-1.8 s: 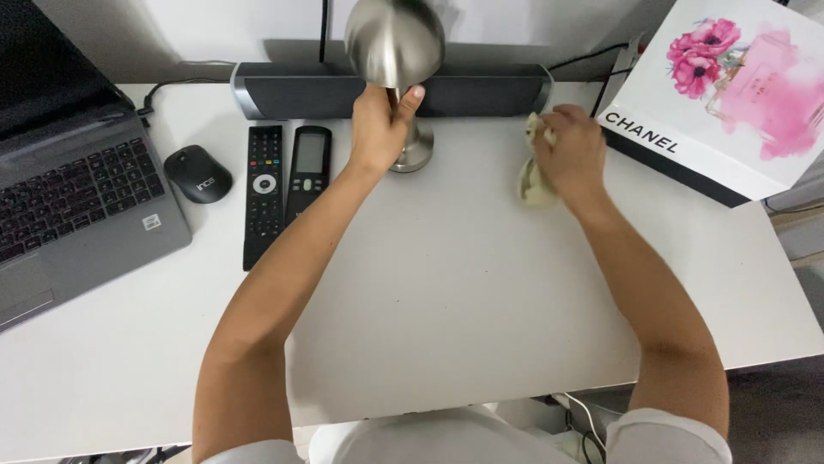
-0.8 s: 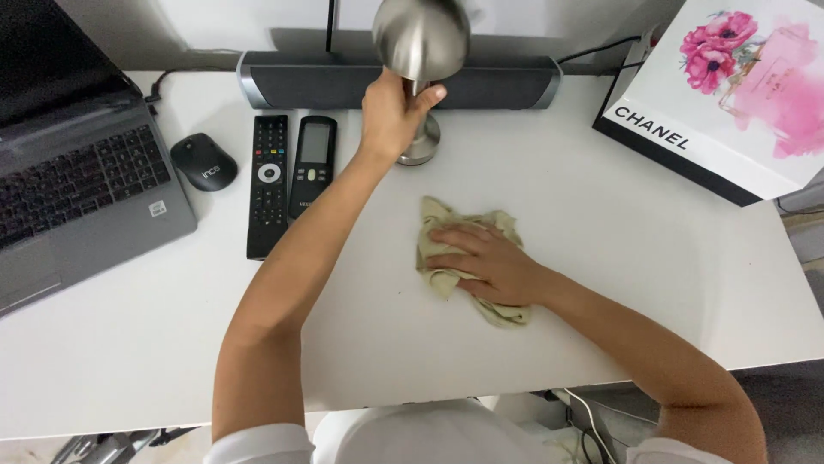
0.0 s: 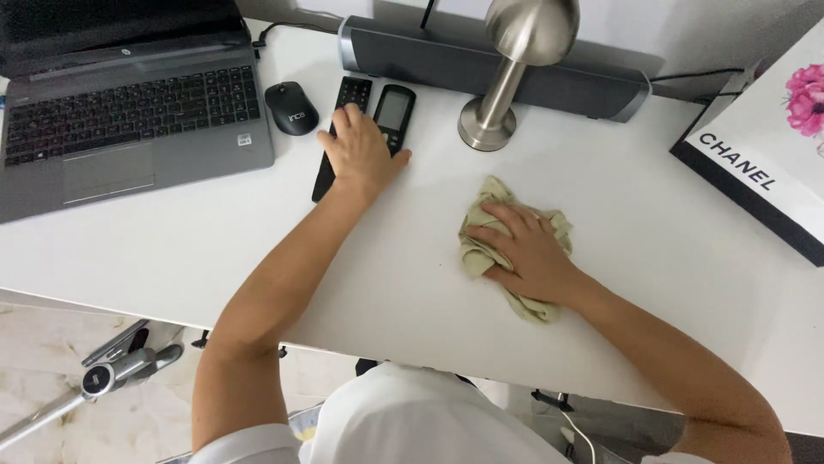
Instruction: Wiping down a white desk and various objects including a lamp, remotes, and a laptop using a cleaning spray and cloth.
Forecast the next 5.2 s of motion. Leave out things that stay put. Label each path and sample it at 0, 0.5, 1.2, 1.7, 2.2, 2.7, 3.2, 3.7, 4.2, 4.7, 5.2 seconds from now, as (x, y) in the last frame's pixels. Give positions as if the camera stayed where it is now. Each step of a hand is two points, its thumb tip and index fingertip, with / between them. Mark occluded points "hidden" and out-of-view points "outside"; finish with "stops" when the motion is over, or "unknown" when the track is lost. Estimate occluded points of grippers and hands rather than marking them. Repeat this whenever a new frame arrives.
pale green cloth: (515, 247) (433, 201) (433, 171) (434, 289) (527, 277) (521, 288) (502, 284) (400, 179) (408, 235) (453, 330) (541, 331)
short black remote with display: (390, 124) (413, 187) (388, 229) (437, 202) (544, 159) (552, 156) (534, 168) stops
long black TV remote: (341, 131) (341, 131) (341, 131) (341, 131) (341, 131) (341, 131) (351, 164) (369, 224) (388, 239) (493, 217) (571, 202)
left hand: (410, 159)/(359, 125) (400, 232)/(378, 187) (415, 246)/(392, 190) (407, 199)/(433, 193) (545, 170)/(525, 134) (544, 166)/(529, 133) (360, 213)/(325, 184) (319, 255)/(354, 215) (284, 282)/(373, 233) (462, 246)/(476, 215) (578, 222)/(572, 190)
right hand: (482, 278)/(470, 234) (415, 217)/(398, 206) (438, 172)/(425, 153) (421, 326)/(413, 306) (510, 292)/(501, 260) (506, 316)/(485, 288) (467, 308)/(453, 283) (367, 187)/(354, 175) (390, 252)/(382, 219) (429, 370)/(410, 360) (498, 366)/(492, 351)

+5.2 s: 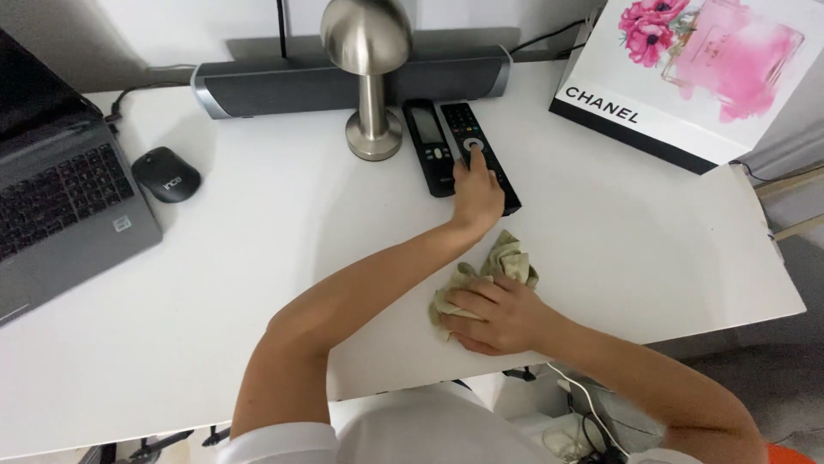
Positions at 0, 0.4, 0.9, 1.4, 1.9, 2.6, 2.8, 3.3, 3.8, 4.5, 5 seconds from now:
pale green cloth: (484, 284) (491, 273) (491, 265) (419, 227) (350, 187) (296, 77) (258, 104) (286, 152) (334, 155) (336, 314) (488, 349)
short black remote with display: (430, 147) (430, 147) (440, 132) (462, 125) stops
long black TV remote: (479, 157) (482, 148) (479, 149) (503, 138) stops
dark gray soundbar: (352, 85) (352, 85) (352, 85) (352, 85) (385, 65) (348, 16) (336, 20) (342, 40) (330, 70) hidden hidden
left hand: (489, 173)/(474, 145) (509, 198)/(493, 154) (505, 201)/(474, 153) (298, 143)/(253, 97) (278, 104)/(239, 19) (253, 28)/outside (241, 30)/outside (247, 62)/(216, 2) (280, 90)/(248, 46) (219, 292)/(210, 253) outside/(170, 460)
right hand: (457, 331)/(446, 319) (465, 320)/(452, 307) (467, 307)/(455, 290) (384, 248)/(380, 208) (331, 215)/(324, 173) (249, 74)/(265, 56) (241, 123)/(224, 104) (277, 179)/(252, 162) (301, 164)/(296, 133) (311, 351)/(292, 311) (455, 358)/(450, 328)

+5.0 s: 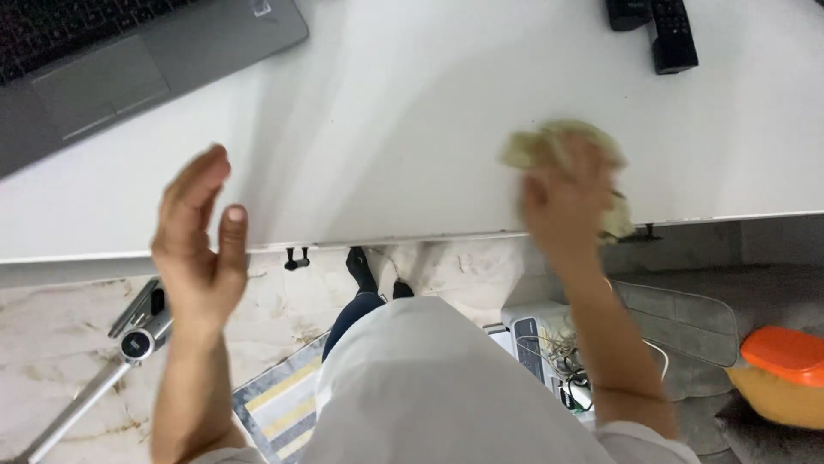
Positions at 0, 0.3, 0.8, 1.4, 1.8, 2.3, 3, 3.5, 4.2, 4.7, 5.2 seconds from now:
pale green cloth: (573, 170) (424, 217) (546, 429) (593, 377) (573, 378) (475, 337) (341, 321) (338, 320) (338, 321) (402, 334) (520, 357)
orange spray bottle: (785, 353) (785, 353) (785, 353) (785, 353) outside outside (416, 414) (357, 434) (403, 446) outside (803, 454)
left hand: (244, 203)/(238, 168) (375, 273)/(379, 265) (518, 463)/(524, 360) (575, 393)/(584, 377) (559, 391)/(560, 351) (450, 377)/(439, 311) (317, 341)/(311, 288) (317, 340)/(310, 286) (318, 338)/(315, 281) (380, 347)/(380, 295) (501, 368)/(506, 329)
right hand: (528, 180)/(536, 142) (384, 263)/(366, 242) (585, 434)/(557, 373) outside/(734, 436) (818, 423)/(823, 422) (713, 382)/(708, 349) (373, 301)/(383, 291) (357, 307)/(379, 299) (398, 297)/(422, 285) (515, 374)/(536, 334) (804, 413)/outside

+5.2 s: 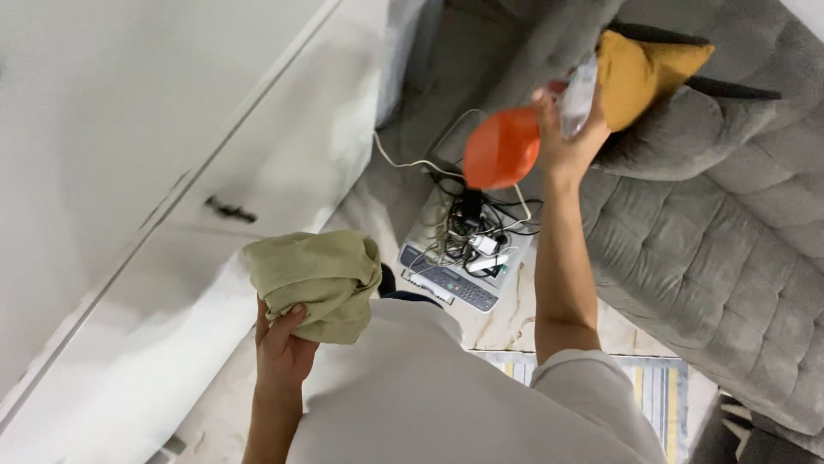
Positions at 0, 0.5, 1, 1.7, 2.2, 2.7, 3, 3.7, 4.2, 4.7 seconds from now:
pale green cloth: (315, 281) (377, 243) (361, 235) outside outside outside outside outside outside outside
orange spray bottle: (521, 135) (560, 73) (575, 63) outside stops
left hand: (298, 310)/(285, 271) (368, 265)/(345, 234) (350, 262)/(314, 227) (141, 439)/(49, 457) outside outside outside outside outside outside
right hand: (533, 94)/(565, 77) (566, 40)/(620, 31) (556, 57)/(596, 43) outside/(40, 443) outside outside outside outside outside outside

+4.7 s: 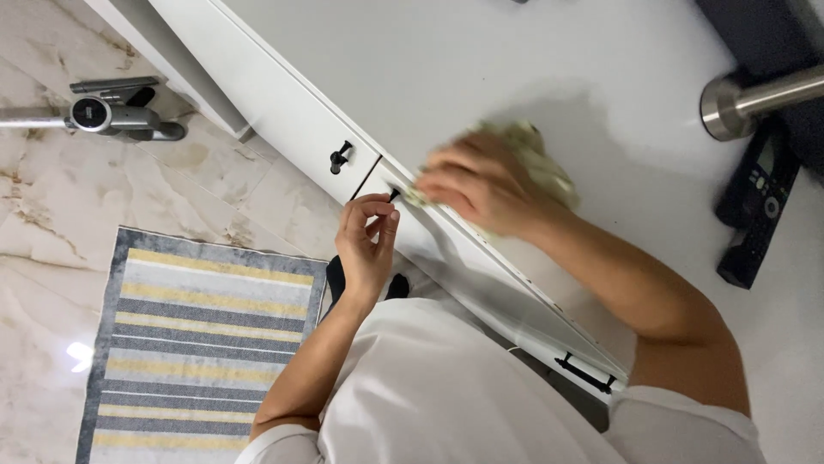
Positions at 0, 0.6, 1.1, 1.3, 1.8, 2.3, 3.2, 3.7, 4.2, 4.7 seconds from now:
pale green cloth: (505, 174) (529, 205) (387, 60) (444, 117) (526, 186) (606, 259) (628, 307) (535, 183) (578, 214) (628, 267)
left hand: (395, 211)/(390, 210) (403, 209)/(392, 209) (392, 210)/(382, 213) (391, 211)/(381, 215) (393, 214)/(384, 217) (404, 223)/(394, 226) (417, 233)/(405, 235) (425, 237)/(411, 241) (429, 238)/(419, 243) (430, 240)/(419, 244)
right hand: (423, 200)/(422, 188) (451, 233)/(457, 226) (299, 52)/(315, 49) (355, 145)/(385, 137) (433, 216)/(438, 211) (526, 282)/(531, 273) (549, 320)/(554, 307) (442, 207)/(453, 200) (480, 229)/(490, 221) (542, 276)/(551, 266)

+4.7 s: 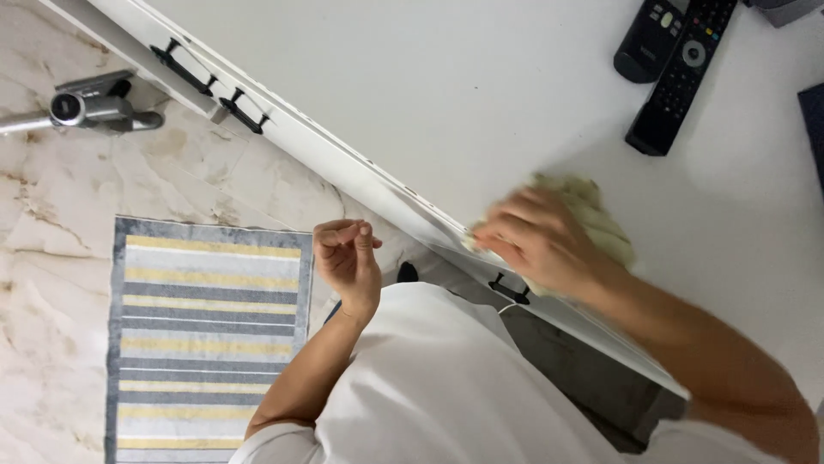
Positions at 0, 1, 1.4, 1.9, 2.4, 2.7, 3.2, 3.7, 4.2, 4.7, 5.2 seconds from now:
pale green cloth: (564, 229) (674, 357) (608, 324) (669, 376) (698, 368) (601, 303) (376, 202) outside outside outside outside
left hand: (366, 226)/(355, 232) (404, 241)/(389, 244) (439, 263)/(423, 267) (474, 276)/(458, 281) (480, 279)/(468, 287) (437, 281)/(426, 290) (301, 266)/(284, 284) (142, 178)/(125, 194) outside outside outside
right hand: (480, 249)/(489, 238) (584, 340)/(594, 327) (528, 303)/(532, 294) (629, 348)/(650, 340) (607, 342)/(625, 330) (504, 305)/(510, 291) (279, 209)/(294, 207) outside outside outside outside

